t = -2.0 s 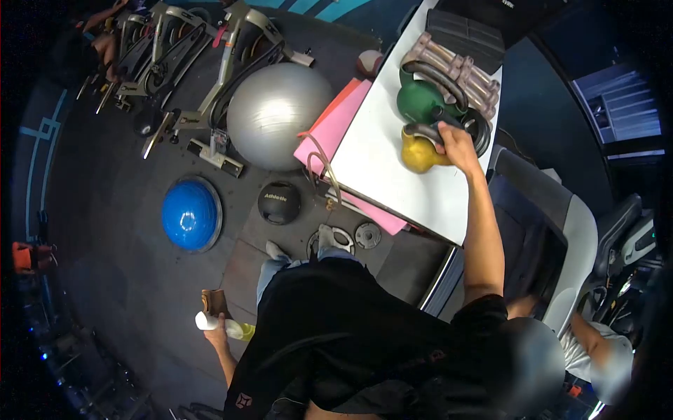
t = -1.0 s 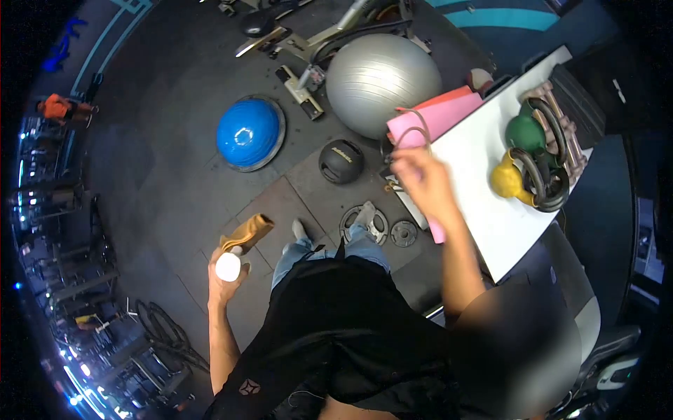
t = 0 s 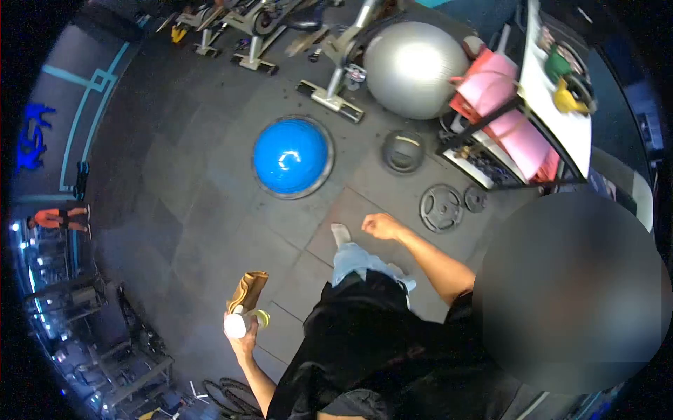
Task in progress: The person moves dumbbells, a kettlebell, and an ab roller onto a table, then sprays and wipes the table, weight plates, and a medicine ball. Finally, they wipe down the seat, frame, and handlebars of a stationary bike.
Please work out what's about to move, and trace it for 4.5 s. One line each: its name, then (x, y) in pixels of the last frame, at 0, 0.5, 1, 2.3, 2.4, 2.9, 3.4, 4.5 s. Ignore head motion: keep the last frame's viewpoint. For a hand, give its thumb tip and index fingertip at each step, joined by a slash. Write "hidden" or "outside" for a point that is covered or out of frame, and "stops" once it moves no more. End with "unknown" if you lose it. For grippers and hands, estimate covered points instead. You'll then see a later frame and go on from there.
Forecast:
spray bottle with white top and yellow liquid: (243, 322) (226, 322) (218, 284) (223, 277) (223, 277) (204, 267) (179, 208) (234, 22)
yellow-brown cleaning cloth: (248, 291) (234, 310) (226, 280) (233, 267) (232, 267) (214, 251) (193, 190) (311, 32)
blue half-dome balance ball: (292, 156) (292, 156) (292, 156) (367, 211) (368, 212) (376, 211) stops
left hand: (256, 319)/(237, 309) (234, 319)/(226, 311) (234, 281)/(229, 274) (234, 280)/(227, 270) (232, 281)/(226, 270) (211, 264)/(207, 256) (187, 213)/(185, 201) (239, 26)/(245, 15)
right hand: (364, 229)/(364, 227) (302, 228)/(306, 231) (320, 191)/(324, 198) (383, 222)/(396, 226) (378, 216)/(392, 219) (360, 324)/(372, 321) (305, 253)/(321, 254) (312, 27)/(326, 29)

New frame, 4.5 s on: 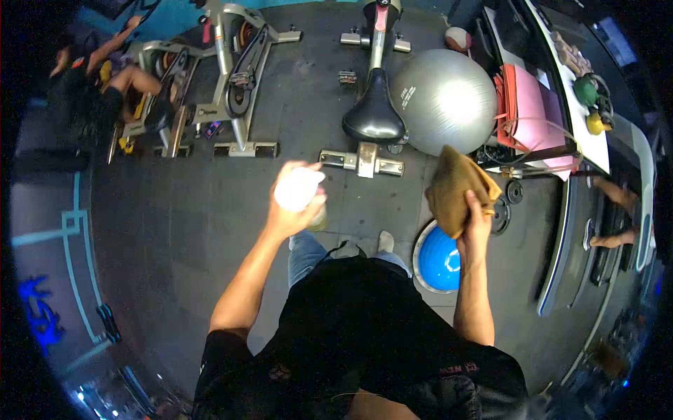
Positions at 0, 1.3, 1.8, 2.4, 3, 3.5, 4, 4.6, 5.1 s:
spray bottle with white top and yellow liquid: (302, 194) (277, 133) (250, 149) (243, 152) (248, 152) (259, 156) (255, 153) (241, 162) (243, 171)
yellow-brown cleaning cloth: (459, 191) (353, 79) (380, 95) (406, 111) (386, 72) (372, 97) (361, 87) (378, 101) (357, 105)
left hand: (321, 201)/(316, 173) (289, 142)/(297, 116) (259, 159)/(270, 133) (252, 162)/(264, 139) (259, 161)/(264, 138) (269, 160)/(269, 136) (264, 158)/(264, 131) (246, 175)/(258, 156) (248, 181)/(259, 168)
right hand: (470, 192)/(472, 180) (354, 85)/(363, 72) (362, 98)/(380, 85) (399, 112)/(401, 116) (388, 68)/(379, 77) (360, 124)/(359, 94) (359, 108)/(357, 93) (376, 97)/(389, 97) (354, 110)/(364, 100)

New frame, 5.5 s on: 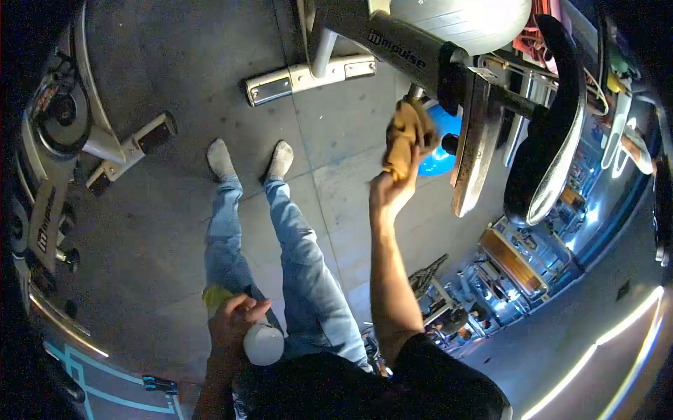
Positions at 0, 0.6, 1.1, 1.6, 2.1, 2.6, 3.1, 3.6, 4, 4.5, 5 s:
spray bottle with white top and yellow liquid: (247, 327) (250, 318) (237, 300) (225, 291) (235, 289) (223, 375) hidden hidden hidden hidden hidden
yellow-brown cleaning cloth: (408, 136) (454, 43) (416, 42) (360, 153) outside (411, 51) hidden hidden hidden hidden hidden
left hand: (260, 316)/(267, 303) (268, 316)/(273, 296) (254, 297)/(255, 278) (243, 287)/(245, 268) (254, 290)/(254, 265) (249, 362)/(229, 347) unknown
right hand: (392, 166)/(414, 146) (411, 72)/(428, 51) (377, 61)/(388, 39) (366, 130)/(363, 124) (381, 16)/outside (372, 82)/(378, 77) unknown

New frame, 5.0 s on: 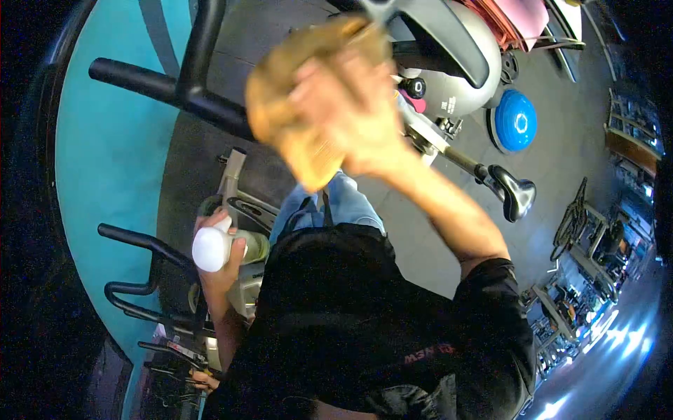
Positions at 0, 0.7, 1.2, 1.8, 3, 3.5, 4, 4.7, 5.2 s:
spray bottle with white top and yellow liquid: (227, 247) (228, 252) (230, 234) (197, 196) (229, 231) (223, 226) (228, 221) (231, 224) (227, 219)
yellow-brown cleaning cloth: (307, 94) (468, 41) (416, 133) (385, 87) (312, 98) (410, 101) (424, 88) (414, 156) (399, 128)
left hand: (241, 239)/(222, 215) (242, 245)/(226, 220) (250, 229)/(233, 203) (222, 201)/(212, 181) (250, 230)/(246, 203) (243, 227)/(236, 201) (249, 220)/(244, 194) (251, 223)/(246, 198) (245, 220)/(241, 193)
right hand: (330, 117)/(313, 84) (467, 50)/(462, 40) (422, 136)/(424, 128) (355, 42)/(366, 38) (324, 105)/(322, 96) (409, 93)/(405, 85) (441, 92)/(445, 87) (425, 151)/(413, 143) (413, 125)/(403, 116)

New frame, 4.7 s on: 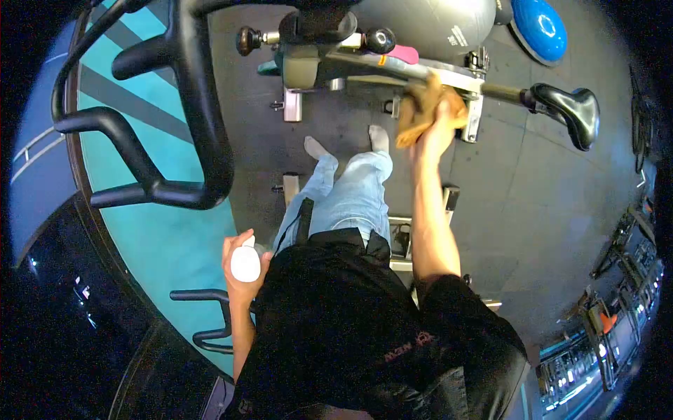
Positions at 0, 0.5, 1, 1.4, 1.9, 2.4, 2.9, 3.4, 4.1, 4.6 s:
spray bottle with white top and yellow liquid: (247, 261) (245, 257) (238, 259) (225, 244) (156, 247) (179, 250) (193, 281) (183, 278) (197, 288) (220, 287)
yellow-brown cleaning cloth: (429, 110) (372, 89) (252, 38) (418, 131) (145, 31) (141, 35) (47, 153) (106, 118) (107, 198) (172, 207)
left hand: (269, 253)/(252, 233) (265, 252)/(249, 229) (259, 252)/(242, 233) (240, 238)/(223, 222) (160, 237)/(140, 227) (187, 242)/(157, 220) (199, 276)/(171, 262) (192, 277)/(170, 261) (204, 282)/(181, 271) (226, 279)/(206, 269)
right hand: (436, 99)/(422, 95) (382, 77)/(373, 72) (246, 48)/(247, 32) (442, 133)/(432, 113) (183, 70)/(135, 39) (183, 74)/(138, 40) (64, 157)/(48, 147) (134, 132)/(108, 126) (119, 205)/(121, 197) (208, 232)/(202, 213)

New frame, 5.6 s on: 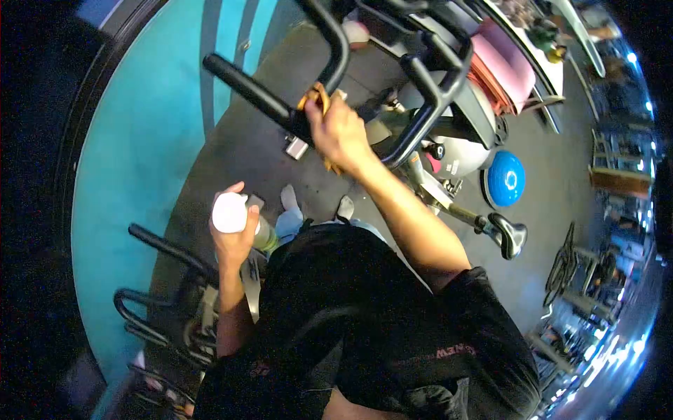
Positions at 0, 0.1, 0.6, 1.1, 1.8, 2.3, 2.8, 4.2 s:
spray bottle with white top and yellow liquid: (240, 220) (236, 206) (225, 180) (246, 189) (252, 186) (241, 198) (238, 212) (208, 188)
yellow-brown cleaning cloth: (318, 110) (321, 125) (485, 131) (427, 79) outside (519, 74) outside outside
left hand: (255, 209)/(244, 189) (251, 197)/(241, 176) (240, 172)/(235, 152) (244, 170)/(234, 152) (245, 166)/(232, 151) (234, 177)/(221, 166) (230, 197)/(216, 187) (225, 176)/(210, 164)
right hand: (312, 115)/(330, 113) (322, 143)/(334, 126) (457, 148)/(466, 129) (441, 86)/(453, 56) (412, 22)/outside (509, 70)/(502, 67) outside outside

